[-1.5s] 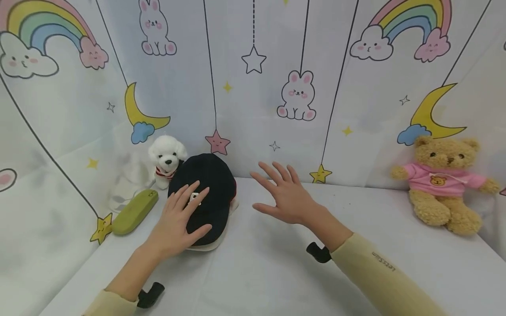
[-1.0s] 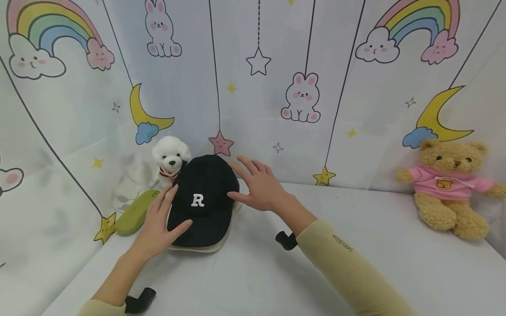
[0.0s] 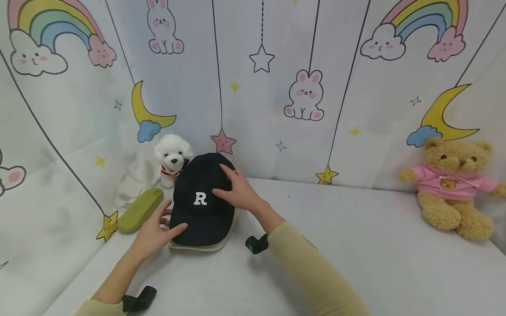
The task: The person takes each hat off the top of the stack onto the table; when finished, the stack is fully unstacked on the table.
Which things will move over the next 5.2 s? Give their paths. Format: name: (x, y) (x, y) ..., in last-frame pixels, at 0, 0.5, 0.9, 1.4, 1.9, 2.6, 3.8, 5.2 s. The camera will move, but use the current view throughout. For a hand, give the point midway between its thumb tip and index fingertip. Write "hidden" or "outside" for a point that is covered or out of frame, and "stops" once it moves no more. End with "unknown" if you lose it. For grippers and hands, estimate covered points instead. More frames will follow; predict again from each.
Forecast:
black cap with white R: (204, 198) (203, 199) (207, 195) (219, 181) (252, 176) (276, 203) (277, 208) (278, 199)
left hand: (178, 214) (181, 215) (185, 210) (195, 195) (230, 189) (256, 210) (253, 210) (227, 213)
right hand: (217, 177) (218, 176) (222, 167) (237, 153) (272, 149) (295, 178) (278, 198) (275, 201)

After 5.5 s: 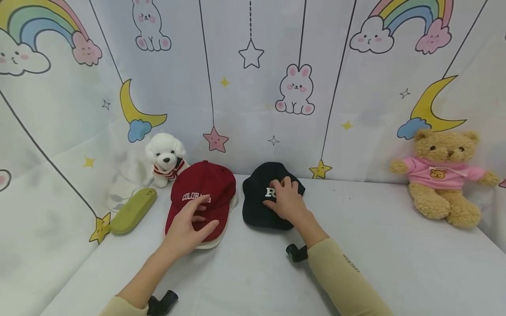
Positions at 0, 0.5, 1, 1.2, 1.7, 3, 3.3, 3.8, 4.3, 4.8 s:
red COLORADO cap: (201, 199) (201, 199) (201, 199) (201, 199) (201, 199) (196, 199) (196, 197) (196, 191) (209, 184) (236, 182)
left hand: (214, 211) (191, 209) (174, 206) (172, 207) (169, 211) (172, 217) (173, 215) (175, 210) (188, 204) (213, 199)
right hand: (269, 194) (256, 181) (233, 174) (227, 174) (218, 176) (217, 179) (217, 175) (216, 168) (229, 160) (256, 161)

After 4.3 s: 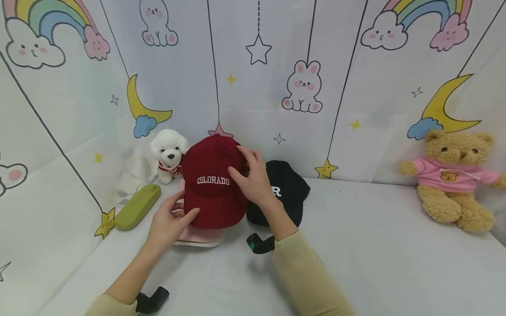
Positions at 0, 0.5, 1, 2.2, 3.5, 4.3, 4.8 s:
red COLORADO cap: (214, 181) (240, 179) (262, 176) (314, 168) (337, 193) (334, 197) (334, 199)
left hand: (192, 200) (217, 196) (241, 191) (291, 182) (316, 206) (319, 224) (316, 208)
right hand: (234, 157) (262, 159) (284, 156) (340, 149) (357, 175) (353, 182) (352, 179)

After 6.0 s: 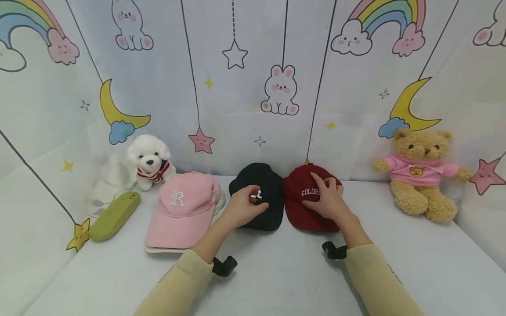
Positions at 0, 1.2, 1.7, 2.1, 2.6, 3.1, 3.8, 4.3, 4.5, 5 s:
pink cap with ornate R: (183, 210) (183, 210) (183, 210) (183, 210) (183, 210) (183, 209) (182, 206) (181, 202) (180, 200) (183, 193)
left hand: (265, 197) (204, 203) (175, 206) (161, 205) (152, 215) (155, 219) (155, 218) (155, 216) (155, 213) (159, 207)
right hand: (311, 187) (280, 177) (246, 174) (226, 175) (209, 179) (204, 187) (201, 183) (201, 180) (201, 178) (203, 169)

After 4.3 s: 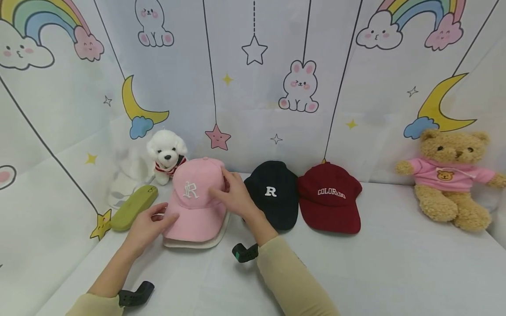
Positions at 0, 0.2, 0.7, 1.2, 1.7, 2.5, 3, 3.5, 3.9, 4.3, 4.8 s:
pink cap with ornate R: (197, 198) (196, 196) (200, 189) (218, 182) (248, 178) (297, 172) (329, 170) (363, 176) (384, 183) (397, 195) (392, 202)
left hand: (172, 210) (172, 207) (175, 202) (193, 195) (224, 189) (274, 183) (305, 181) (339, 188) (361, 196) (378, 211) (381, 216)
right hand: (217, 177) (217, 175) (220, 166) (238, 160) (268, 156) (318, 152) (355, 146) (394, 151) (419, 157) (432, 171) (422, 180)

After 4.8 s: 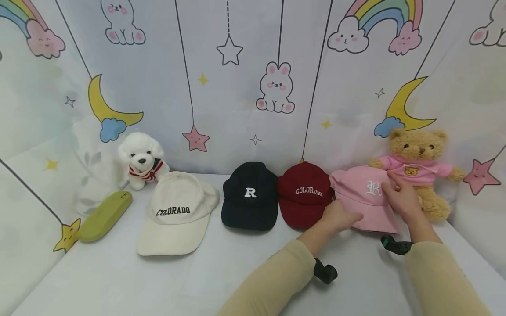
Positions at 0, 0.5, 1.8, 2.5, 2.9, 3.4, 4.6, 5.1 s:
left hand: (355, 212) (351, 207) (310, 197) (285, 191) (267, 185) (237, 183) (157, 202) (150, 209)
right hand: (391, 176) (386, 177) (368, 188) (366, 184) (345, 172) (295, 166) (218, 172) (200, 179)

